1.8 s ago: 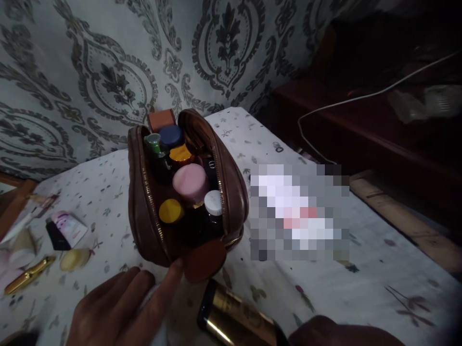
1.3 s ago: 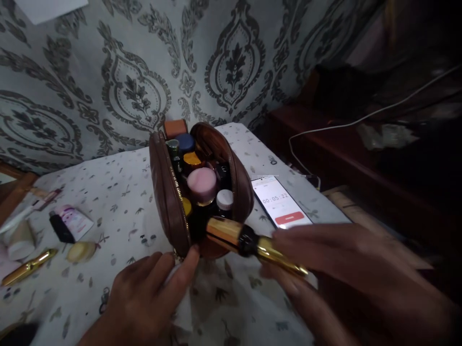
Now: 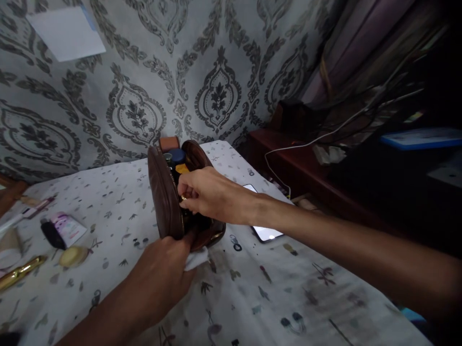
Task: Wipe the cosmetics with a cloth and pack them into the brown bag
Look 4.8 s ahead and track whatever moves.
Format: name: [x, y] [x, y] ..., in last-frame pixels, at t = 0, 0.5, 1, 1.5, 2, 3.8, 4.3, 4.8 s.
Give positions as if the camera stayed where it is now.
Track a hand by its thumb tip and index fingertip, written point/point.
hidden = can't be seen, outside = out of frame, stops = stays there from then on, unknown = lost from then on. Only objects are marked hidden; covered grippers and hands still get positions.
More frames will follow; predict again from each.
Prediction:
gold and black cosmetic bottle: [184, 199] [183, 202] [181, 204] [179, 207] [178, 210] hidden hidden hidden
white cloth: [196, 259] [195, 261] [192, 260] [191, 257] [181, 285] hidden hidden outside
brown leather bag: [185, 196] [184, 196] [183, 197] [179, 194] [184, 197] [186, 199] [186, 198] [175, 201]
left hand: [192, 260]/[201, 242] [192, 262]/[201, 234] [190, 260]/[192, 241] [186, 258]/[194, 230] [171, 284]/[185, 229] unknown
right hand: [184, 201]/[185, 201] [189, 208]/[183, 210] [194, 214]/[186, 214] [207, 218]/[195, 228] [227, 245]/[205, 247] [238, 222]/[214, 219] [239, 221]/[209, 217] [211, 231]/[190, 225]

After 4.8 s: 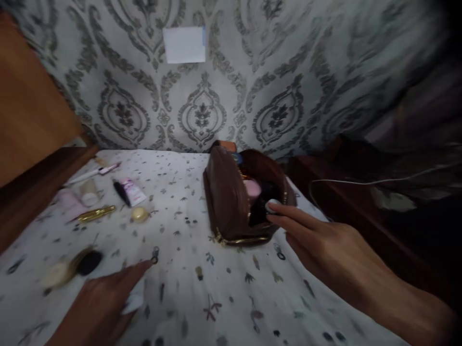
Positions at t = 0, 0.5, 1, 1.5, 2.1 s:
slim gold cosmetic tube: [95, 213] [95, 213] [103, 208] [134, 213] [172, 251]
white cloth: [134, 299] [64, 277] [91, 218] [110, 237] [166, 265]
left hand: [121, 300]/[148, 265] [70, 273]/[85, 253] [91, 221]/[99, 209] [119, 229]/[129, 219] [171, 247]/[174, 225]
right hand: [295, 229]/[269, 219] [198, 272]/[185, 274] [142, 285]/[138, 284] [158, 270]/[154, 249] [175, 256]/[170, 258]

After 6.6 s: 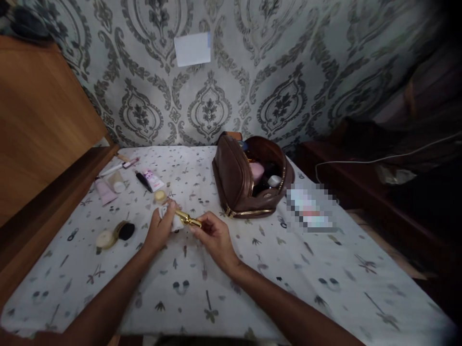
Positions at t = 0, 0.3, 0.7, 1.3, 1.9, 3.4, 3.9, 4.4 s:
slim gold cosmetic tube: [188, 219] [191, 224] [189, 227] [196, 227] [196, 220] [297, 170] [282, 177] hidden
white cloth: [165, 212] [179, 222] [178, 225] [183, 229] [184, 228] hidden hidden hidden
left hand: [175, 202]/[178, 214] [181, 209]/[182, 203] [181, 207]/[184, 211] [193, 219]/[189, 214] [191, 218]/[189, 212] [237, 218]/[270, 208] unknown
right hand: [190, 226]/[195, 227] [193, 228]/[192, 230] [189, 232]/[189, 231] [198, 214]/[203, 235] [197, 216]/[200, 223] [299, 167]/[292, 164] [281, 176]/[287, 181] [266, 190]/[268, 192]

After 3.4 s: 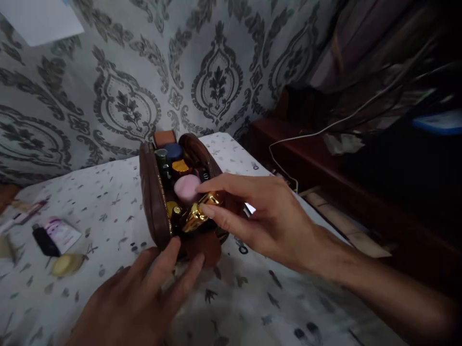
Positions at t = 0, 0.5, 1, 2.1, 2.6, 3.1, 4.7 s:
slim gold cosmetic tube: [201, 212] [191, 219] hidden [180, 229] [180, 229] hidden hidden
right hand: [203, 206]/[194, 200] [188, 220]/[198, 228] [185, 235]/[183, 244] [207, 211]/[173, 202] [235, 236]/[202, 222] [169, 261]/[168, 250] outside

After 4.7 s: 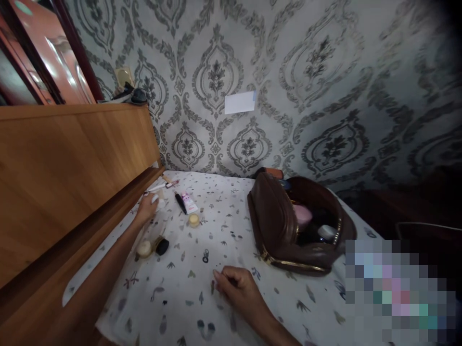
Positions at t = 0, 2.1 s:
right hand: [213, 270]/[226, 294] [242, 267]/[221, 241]

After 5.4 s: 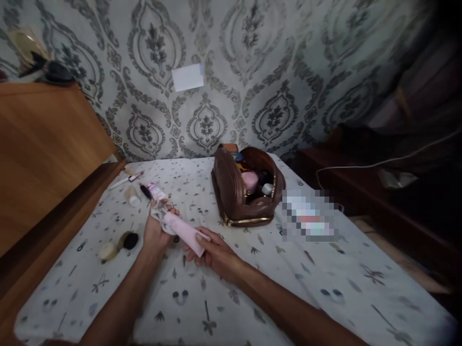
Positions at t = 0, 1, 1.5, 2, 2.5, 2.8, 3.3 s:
pink tube with silver cap: [183, 233] [189, 220] [190, 217] [216, 223] [223, 223] [281, 207] [313, 166]
white cloth: hidden [197, 241] [196, 241] [205, 254] [217, 261] [229, 218] [229, 189]
right hand: [196, 234]/[189, 233] [197, 249]/[192, 232] [203, 231]/[200, 225] [212, 217]/[206, 210] [223, 241]/[210, 230] [280, 223]/[262, 219] [320, 179]/[317, 169]

